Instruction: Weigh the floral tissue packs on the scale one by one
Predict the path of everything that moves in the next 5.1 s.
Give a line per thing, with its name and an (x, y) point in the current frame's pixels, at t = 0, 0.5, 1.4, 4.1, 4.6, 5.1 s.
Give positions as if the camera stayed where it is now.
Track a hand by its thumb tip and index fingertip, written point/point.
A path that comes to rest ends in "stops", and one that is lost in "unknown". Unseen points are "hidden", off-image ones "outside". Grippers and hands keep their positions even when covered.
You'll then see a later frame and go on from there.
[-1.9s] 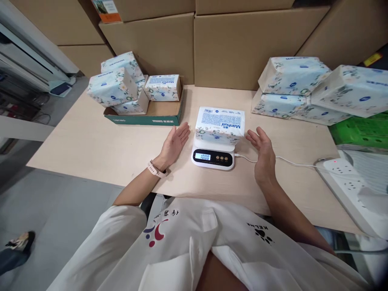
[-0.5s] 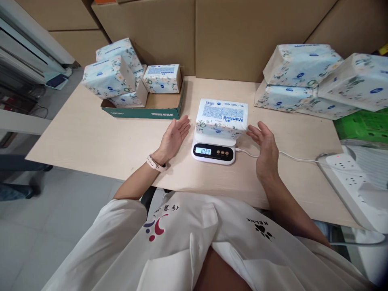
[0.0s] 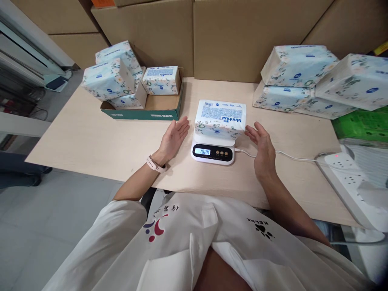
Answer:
floral tissue pack: (221, 118) (221, 118) (220, 118) outside stops
floral tissue pack: (108, 79) (108, 79) (108, 79) (199, 92) (217, 119) (217, 119)
right hand: (262, 136)/(253, 122) (257, 138)/(246, 124) (242, 128)/(243, 110) (238, 99)/(223, 78) (255, 132)/(249, 116) (248, 133)/(244, 117)

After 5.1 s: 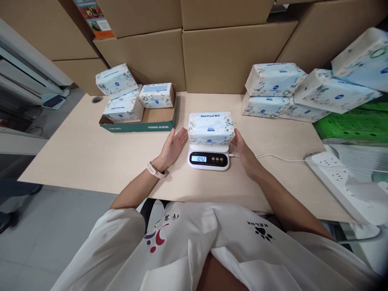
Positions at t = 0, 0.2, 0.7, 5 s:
left hand: (174, 126)/(190, 124) (174, 125)/(189, 124) (173, 125)/(189, 124) (122, 109)/(118, 109)

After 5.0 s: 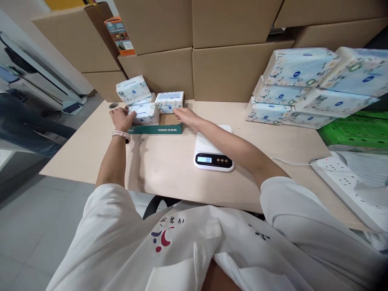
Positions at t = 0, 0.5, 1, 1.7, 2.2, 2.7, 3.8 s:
floral tissue pack: (143, 114) (142, 115) (143, 92) (215, 133) (217, 130) stops

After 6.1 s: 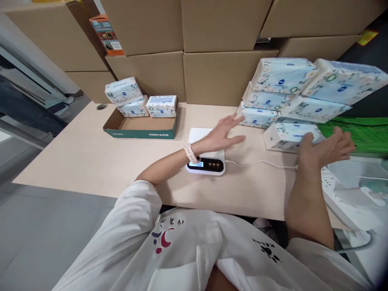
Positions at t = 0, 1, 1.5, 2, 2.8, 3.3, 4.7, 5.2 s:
floral tissue pack: (162, 106) (161, 106) (159, 89) (206, 133) (208, 135) (208, 135) (208, 135) (223, 127)
left hand: (247, 139)/(245, 118) (151, 101)/(151, 106) unknown
right hand: (292, 116)/(285, 106) (167, 110)/(172, 104) (170, 87)/(174, 82) (224, 142)/(226, 136) (250, 142)/(242, 129) (249, 142)/(240, 129) (237, 145)/(226, 134) (239, 144)/(238, 125)

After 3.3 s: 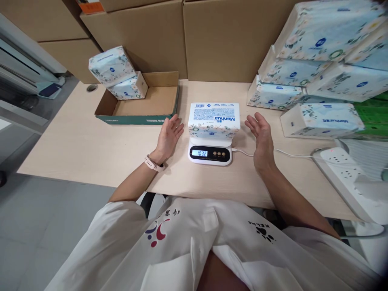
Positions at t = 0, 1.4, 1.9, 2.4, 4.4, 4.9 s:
floral tissue pack: (214, 120) (214, 120) (232, 110) (381, 97) (351, 98) (351, 98)
floral tissue pack: (112, 65) (112, 65) (112, 65) (112, 65) (212, 67) (215, 100)
right hand: (265, 129)/(253, 112) (248, 133)/(235, 119) (252, 132)/(251, 107) unknown

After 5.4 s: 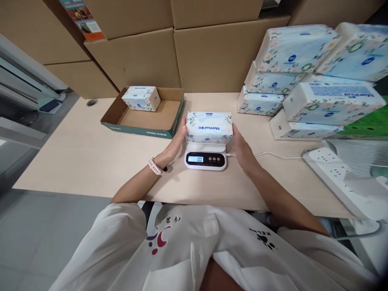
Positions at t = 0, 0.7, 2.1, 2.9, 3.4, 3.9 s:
floral tissue pack: (209, 127) (210, 126) (210, 126) (210, 126) (210, 126) (222, 123)
left hand: (184, 123)/(190, 113) (169, 126)/(182, 116) stops
right hand: (235, 131)/(226, 121) (252, 131)/(240, 122) (250, 132)/(233, 127) (251, 132)/(233, 127) (248, 132)/(233, 127) (242, 133)/(236, 122)

